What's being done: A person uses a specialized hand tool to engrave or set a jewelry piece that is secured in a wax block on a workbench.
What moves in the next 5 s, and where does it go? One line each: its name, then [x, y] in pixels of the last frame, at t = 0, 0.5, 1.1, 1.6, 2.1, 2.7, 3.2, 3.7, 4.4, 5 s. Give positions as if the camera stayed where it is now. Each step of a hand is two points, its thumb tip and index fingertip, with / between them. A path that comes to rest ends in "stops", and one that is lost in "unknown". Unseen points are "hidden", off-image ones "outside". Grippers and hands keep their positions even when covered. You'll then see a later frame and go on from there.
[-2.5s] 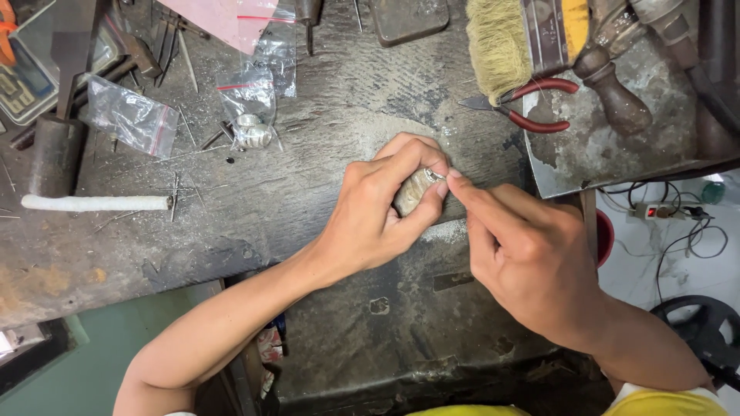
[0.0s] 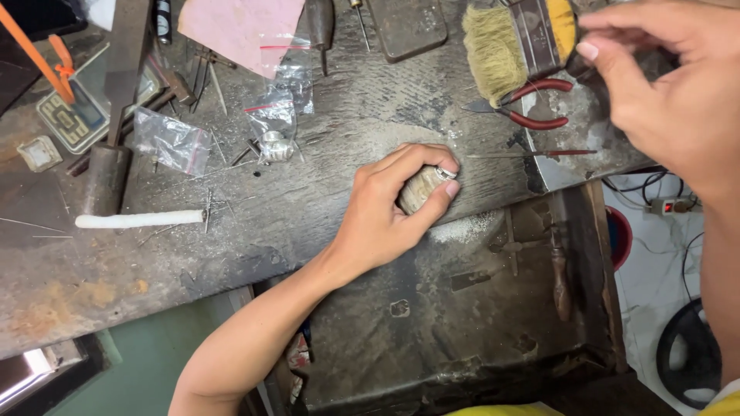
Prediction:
wooden-handled graver: [360, 14] outside [557, 85] [510, 215] [521, 202] [494, 188] [493, 186] [491, 188] stops
left hand: [453, 182]/[456, 171] [445, 182]/[453, 164] [432, 172]/[448, 160] [436, 173]/[452, 164] [437, 173]/[449, 160] [439, 173]/[444, 165] [439, 174]/[442, 166] stops
right hand: [586, 35]/[581, 17] [356, 2]/outside [562, 107]/[579, 53] [480, 213]/[490, 207] [485, 190]/[473, 173] [463, 174]/[451, 169] [464, 175]/[450, 169] [462, 177]/[457, 173] stops

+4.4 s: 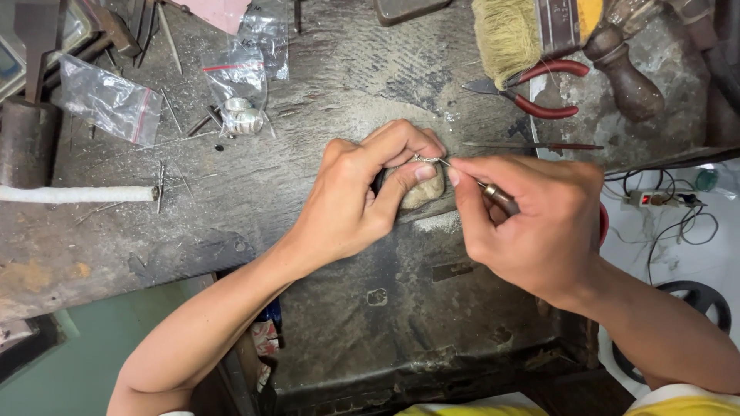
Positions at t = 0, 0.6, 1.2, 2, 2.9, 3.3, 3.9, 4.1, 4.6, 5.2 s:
wooden-handled graver: [495, 194] [494, 194] [494, 191] [485, 199] [484, 195] [480, 213] [477, 216] [482, 208] [496, 195] [497, 192]
right hand: [460, 167]/[453, 164] [459, 168]/[452, 169] [461, 168]/[449, 177] [459, 168]/[454, 179] [456, 167]/[451, 181] [457, 164]/[444, 180] [461, 165]/[453, 185] [460, 167]/[444, 169] [463, 169]/[444, 157] [460, 167]/[441, 158]

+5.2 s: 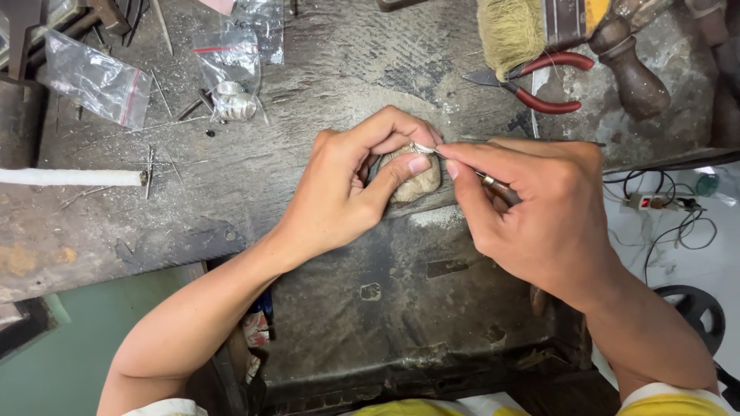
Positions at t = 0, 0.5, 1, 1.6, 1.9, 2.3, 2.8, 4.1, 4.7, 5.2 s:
wooden-handled graver: [494, 185] [496, 182] [503, 173] [502, 173] [498, 176] [494, 176] [488, 183] [497, 182] stops

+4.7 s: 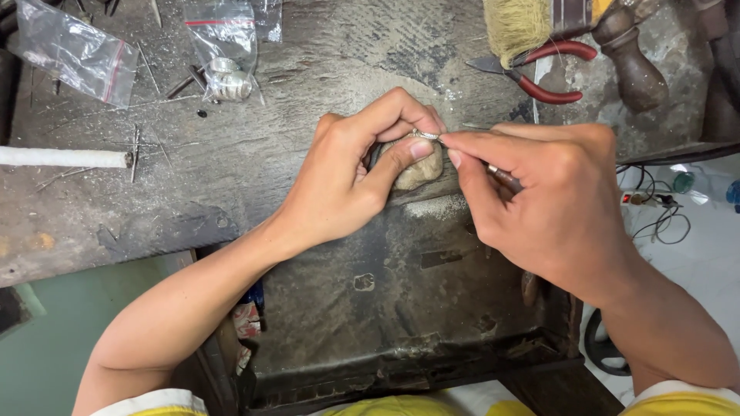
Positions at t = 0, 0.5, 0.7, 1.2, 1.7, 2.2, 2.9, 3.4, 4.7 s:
small silver ring: [424, 134] [424, 135] [424, 135] [423, 135] [421, 137] [422, 136] [426, 132] [432, 121] [433, 120]
wooden-handled graver: [499, 174] [500, 173] [500, 174] [501, 174] [488, 178] [488, 175] [523, 150] [500, 161] [495, 166]
left hand: [430, 139]/[434, 138] [429, 140]/[432, 140] [430, 139]/[431, 138] [428, 140]/[430, 140] [425, 137]/[428, 143] [427, 139]/[432, 144] [430, 140]/[434, 130] [422, 129]/[436, 104] [423, 128]/[437, 106]
right hand: [464, 148]/[442, 136] [461, 144]/[439, 137] [462, 144]/[439, 134] [459, 142]/[440, 135] [455, 145]/[441, 144] [455, 138]/[439, 149] [473, 123]/[462, 106] [433, 136]/[445, 128] [434, 138]/[444, 126]

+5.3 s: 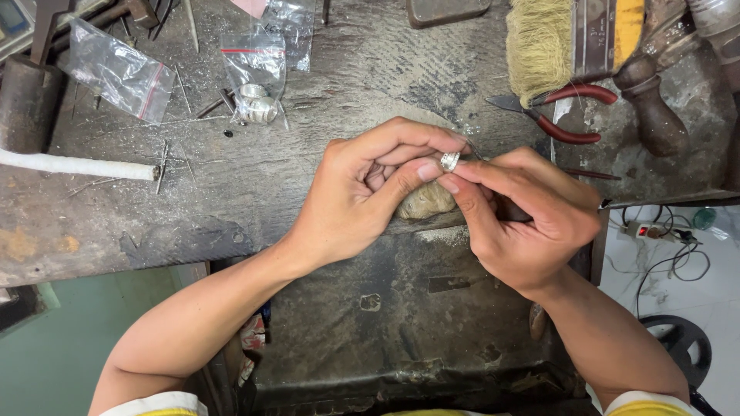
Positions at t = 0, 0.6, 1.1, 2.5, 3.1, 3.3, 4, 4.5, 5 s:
small silver ring: [450, 161] [445, 159] [440, 159] [438, 167] stops
wooden-handled graver: [509, 208] [505, 208] [520, 221] [497, 218] [492, 213] [489, 209] [494, 193] [500, 184] [493, 187]
left hand: [438, 168]/[456, 145] [438, 170]/[453, 141] [437, 171]/[455, 142] [422, 175]/[410, 183] [419, 173]/[407, 186] [419, 174]/[405, 186] [417, 175]/[401, 184] stops
right hand: [450, 174]/[460, 166] [449, 179]/[457, 169] [477, 194]/[476, 163] [462, 189]/[448, 182] [460, 187]/[453, 186] [459, 182]/[451, 186] [463, 180]/[449, 195] [467, 173]/[447, 198] [464, 174]/[448, 199]

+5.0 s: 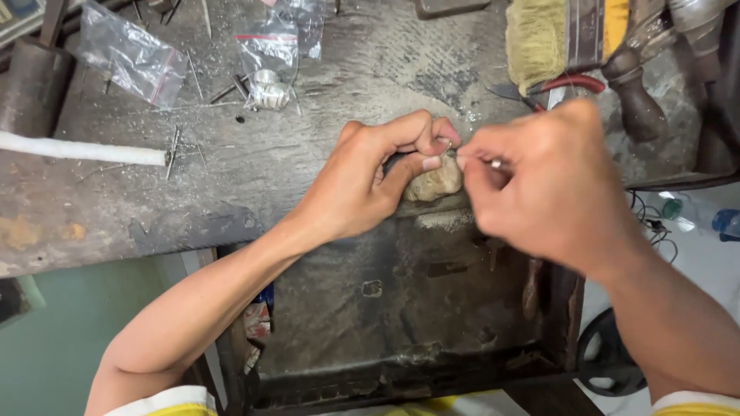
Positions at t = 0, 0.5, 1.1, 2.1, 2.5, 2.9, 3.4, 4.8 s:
wooden-handled graver: [498, 165] [481, 182] [500, 189] [496, 181] [491, 180] [486, 193] [487, 193] [505, 185]
right hand: [471, 154]/[455, 178] [473, 156]/[479, 206] [469, 165]/[450, 156] [469, 162]/[458, 169] [466, 159]/[464, 177] [465, 157]/[454, 177] [466, 158]/[452, 172] [470, 161]/[454, 156]

